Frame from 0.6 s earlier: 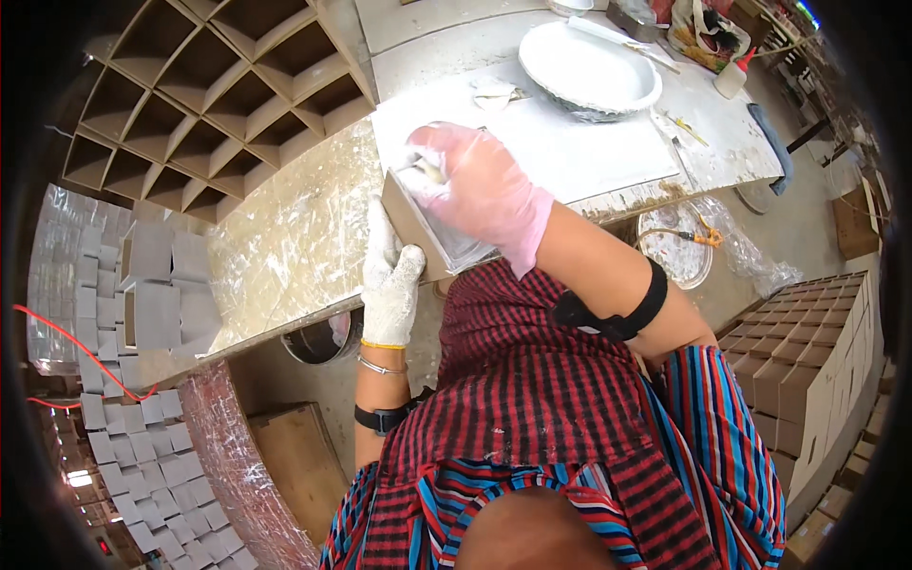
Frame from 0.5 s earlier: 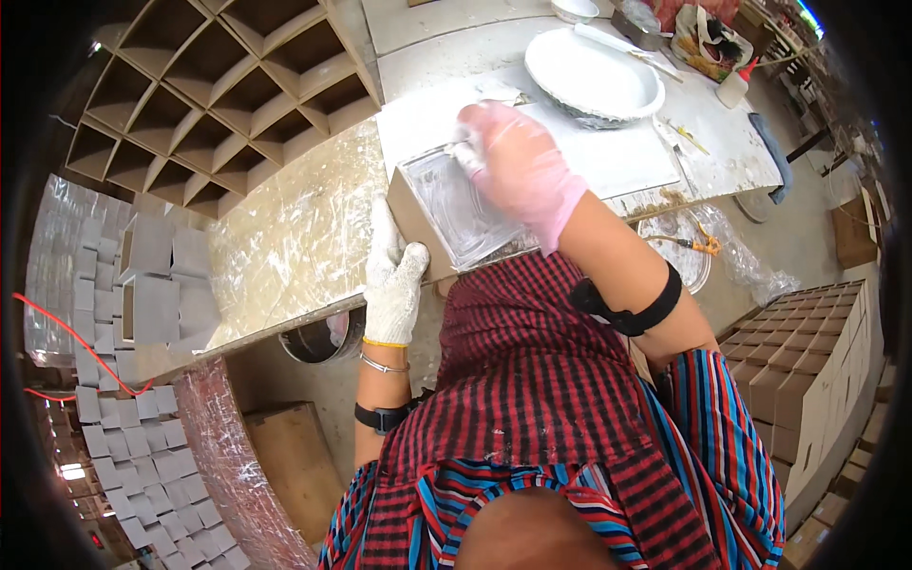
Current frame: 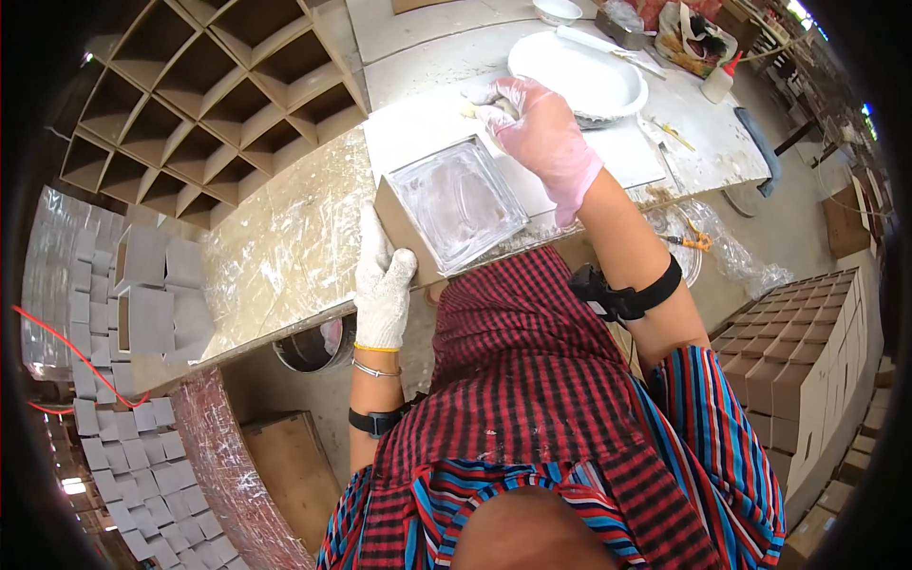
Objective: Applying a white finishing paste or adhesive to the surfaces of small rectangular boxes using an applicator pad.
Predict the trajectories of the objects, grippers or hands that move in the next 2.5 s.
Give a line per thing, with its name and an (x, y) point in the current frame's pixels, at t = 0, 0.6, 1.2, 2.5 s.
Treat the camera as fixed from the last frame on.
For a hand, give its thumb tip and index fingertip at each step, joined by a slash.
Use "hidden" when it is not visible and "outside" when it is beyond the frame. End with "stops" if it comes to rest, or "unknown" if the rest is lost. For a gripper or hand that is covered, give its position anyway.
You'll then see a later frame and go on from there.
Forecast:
small brown cardboard box: (445, 212) (459, 205) (469, 206) (451, 191)
paste-soaked white applicator pad: (493, 113) (493, 137) (527, 136) (470, 113)
left hand: (410, 248)/(372, 206) (420, 238)/(381, 192) (435, 235)/(392, 182) (455, 249)/(390, 166)
right hand: (492, 120)/(492, 89) (501, 143)/(497, 114) (528, 153)/(525, 121) (469, 123)/(463, 111)

